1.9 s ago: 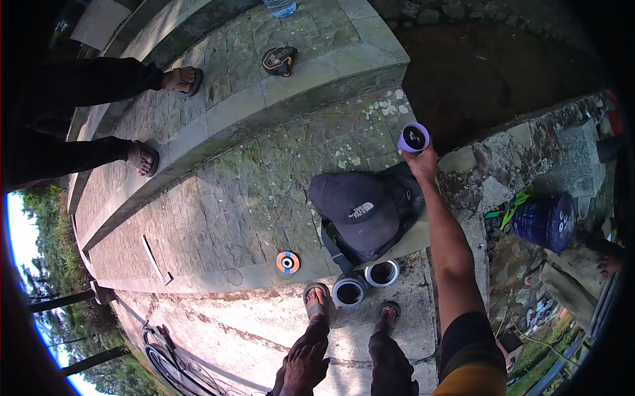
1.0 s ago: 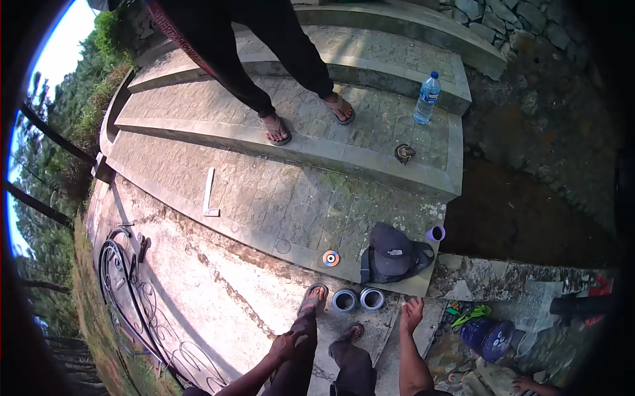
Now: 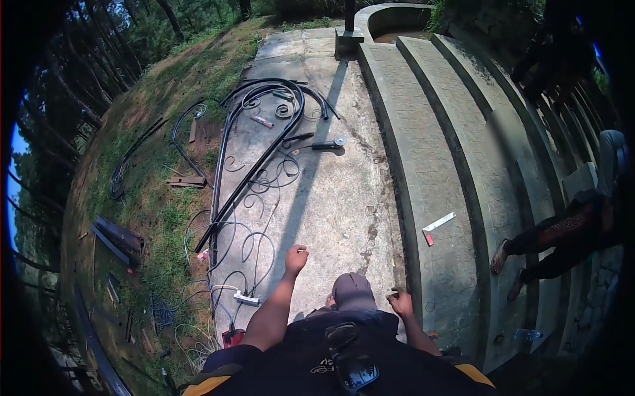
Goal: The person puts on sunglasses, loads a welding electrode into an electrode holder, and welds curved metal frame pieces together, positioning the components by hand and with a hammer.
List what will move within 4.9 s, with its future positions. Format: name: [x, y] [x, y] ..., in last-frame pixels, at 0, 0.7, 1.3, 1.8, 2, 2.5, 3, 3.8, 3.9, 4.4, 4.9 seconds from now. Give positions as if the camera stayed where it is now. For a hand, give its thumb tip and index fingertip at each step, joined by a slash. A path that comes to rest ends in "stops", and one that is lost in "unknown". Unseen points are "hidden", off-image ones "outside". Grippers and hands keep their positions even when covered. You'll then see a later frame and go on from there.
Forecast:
left hand: [306, 252]/[305, 248] [226, 194]/[226, 193] [195, 134]/[195, 135] [205, 96]/[207, 96] [215, 96]/[216, 96] [248, 79]/[249, 81] [236, 88]/[238, 88] [229, 96]/[233, 99] [228, 97]/[233, 99] [222, 90]/[224, 91] [230, 84]/[232, 84]
right hand: [388, 297]/[393, 289] [324, 150]/[327, 147] [271, 108]/[275, 106] [260, 104]/[265, 104] [253, 84]/[259, 85] [238, 102]/[241, 106] [212, 120]/[210, 124] [223, 115]/[226, 120] [226, 114]/[227, 120] [220, 98]/[222, 102] [242, 95]/[246, 97]

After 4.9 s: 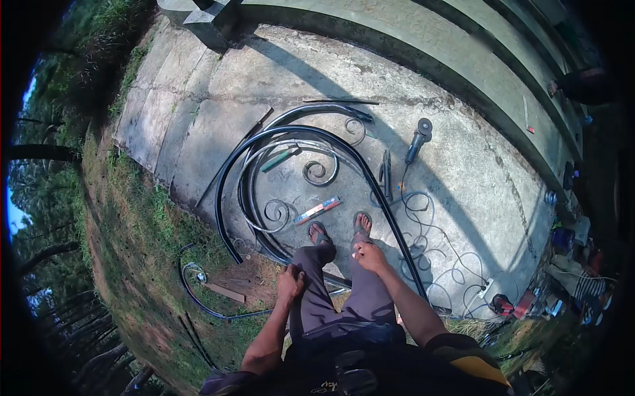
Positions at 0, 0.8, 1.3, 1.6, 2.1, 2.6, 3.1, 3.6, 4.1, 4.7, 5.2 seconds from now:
black sunglasses: hidden hidden hidden hidden hidden hidden [337, 240] [328, 214] [325, 209] [322, 212] [323, 220]
left hand: [303, 274]/[296, 267] [299, 187]/[296, 181] [302, 203]/[298, 198] [299, 193]/[294, 185] [305, 238]/[297, 231] [318, 242]/[325, 241] [318, 246]/[320, 236] [323, 220]/[323, 210] [319, 212]/[315, 209] [312, 223]/[307, 215] [311, 237]/[305, 229]
right hand: [354, 255]/[357, 246] [357, 179]/[357, 170] [349, 190]/[348, 184] [358, 183]/[358, 176] [374, 210]/[366, 197] [348, 238]/[339, 234] [353, 236]/[345, 236] [342, 223]/[330, 214] [332, 208]/[329, 202] [343, 213]/[342, 202] [350, 223]/[347, 214]

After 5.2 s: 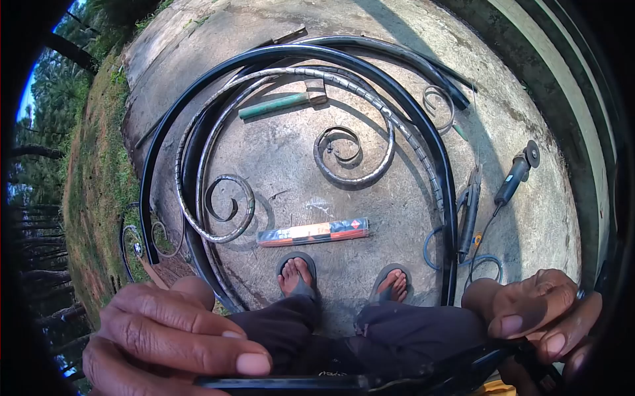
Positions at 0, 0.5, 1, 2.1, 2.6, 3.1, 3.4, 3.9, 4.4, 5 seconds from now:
black sunglasses: [367, 382] [377, 368] [387, 352] hidden hidden hidden hidden hidden hidden hidden
welding electrode holder with rod: [469, 209] [469, 209] [469, 209] [469, 209] [469, 209] [479, 211] [519, 205] [518, 261] [490, 324] [497, 332]
short thin metal wire piece: [280, 193] [280, 193] [280, 193] [280, 193] [282, 193] [285, 194] [306, 194] [392, 226] [432, 200] [431, 200]
blue welding cable: [483, 259] [483, 259] [483, 259] [483, 259] [483, 259] [501, 259] [512, 261] [517, 264] [499, 263] [503, 262]
left hand: outside outside outside outside [284, 212]/[283, 188] [278, 207]/[277, 200] [299, 202]/[295, 197] [382, 230]/[384, 226] [422, 203]/[418, 202] [420, 205]/[417, 202]

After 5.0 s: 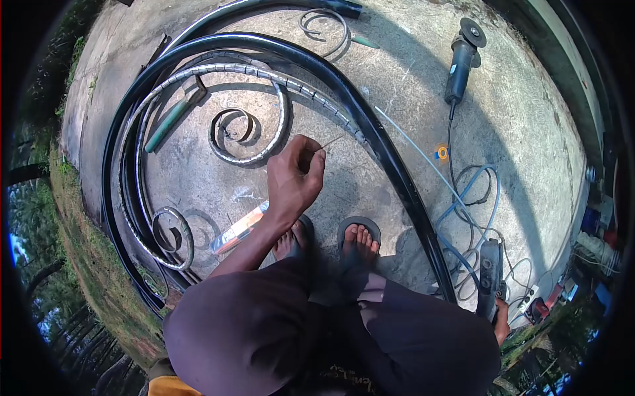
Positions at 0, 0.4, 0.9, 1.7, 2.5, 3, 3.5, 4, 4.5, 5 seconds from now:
welding electrode holder with rod: [489, 279] [523, 256] [522, 290] [484, 305] [487, 294] [484, 292] [496, 292] [503, 286] [529, 235] [443, 240]
short thin metal wire piece: [331, 143] [346, 153] [347, 145] [353, 146] [359, 142] [360, 146] [363, 148] [367, 150] [390, 184] [391, 180]
blue welding cable: [481, 173] [479, 174] [480, 167] [474, 161] [474, 159] [475, 159] [477, 160] [480, 161] [505, 165] [502, 167]
left hand: [320, 155]/[317, 153] [343, 169]/[343, 167] [342, 159]/[345, 156] [357, 154]/[359, 151] [360, 153]/[360, 152] [361, 155]/[357, 152] [360, 155]/[358, 151] [365, 159]/[362, 154] [363, 176]/[356, 141] [373, 198]/[344, 195]
right hand: [477, 314]/[493, 300] [524, 299]/[544, 274] [518, 328]/[543, 305] [489, 331]/[517, 316] [494, 318]/[516, 306] [492, 321]/[517, 306] [494, 322]/[521, 305] [502, 322]/[526, 296] [521, 270]/[568, 228] [446, 253]/[475, 223]

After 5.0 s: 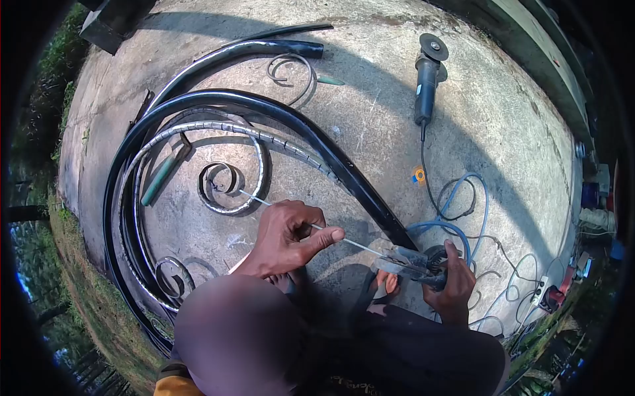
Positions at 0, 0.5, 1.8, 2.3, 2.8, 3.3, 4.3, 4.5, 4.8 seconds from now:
welding electrode holder with rod: [415, 265] [421, 272] [472, 280] [484, 277] [495, 267] [494, 261] [517, 221] [525, 200] [565, 168]
short thin metal wire piece: [340, 227] [344, 223] [334, 187] [338, 186] [340, 186] [342, 188] hidden hidden hidden
blue welding cable: [473, 180] [469, 178] [463, 178] [464, 177] [463, 177] [462, 177] [553, 292] stops
left hand: [341, 237]/[316, 237] [361, 234]/[345, 223] [336, 195]/[326, 200] [341, 191]/[333, 197] [344, 192]/[335, 199] [342, 194]/[334, 200] [321, 215]/[317, 210] [365, 202]/[356, 196] [442, 204]/[428, 201]
right hand: [429, 273]/[451, 241] [420, 284]/[443, 255] [474, 293]/[495, 271] [486, 293]/[506, 267] [502, 287]/[517, 254] [509, 295]/[523, 246] [519, 274]/[551, 224] [490, 240]/[532, 205] [558, 254]/[571, 210]

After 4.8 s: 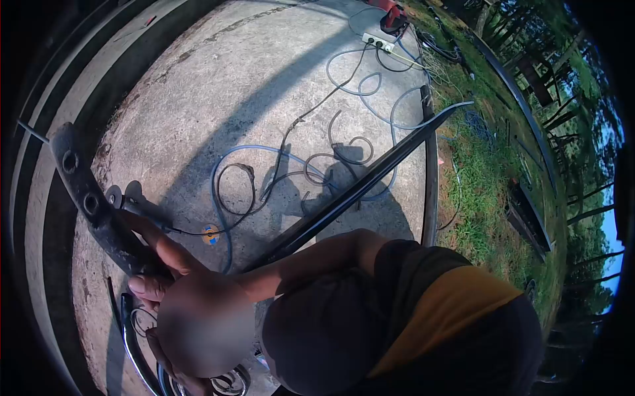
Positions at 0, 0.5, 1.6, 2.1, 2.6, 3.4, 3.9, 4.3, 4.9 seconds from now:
welding electrode holder with rod: [104, 213] [153, 228] [181, 191] [197, 141] [240, 139] [197, 146] [106, 279] [97, 306] [231, 250]
short thin metal wire piece: hidden hidden hidden hidden hidden hidden hidden [145, 349] [225, 372]
blue welding cable: [258, 148] [258, 148] [258, 148] [375, 138] [361, 145] [354, 82] [171, 324] [167, 342] [184, 254]
left hand: [159, 336]/[169, 326] [185, 280]/[193, 266] [160, 230]/[168, 230] [199, 172]/[190, 174] [240, 153]/[229, 164] [163, 209]/[171, 218] [140, 310]/[146, 309] [152, 356]/[160, 353] [228, 376]/[233, 375]
right hand: [133, 286]/[122, 209] [176, 276]/[176, 211] [435, 163]/[440, 157] [457, 114]/[464, 117] [462, 105]/[463, 107] [396, 87]/[388, 80] [127, 328]/[122, 279] [129, 328]/[105, 299] [272, 236]/[213, 241]

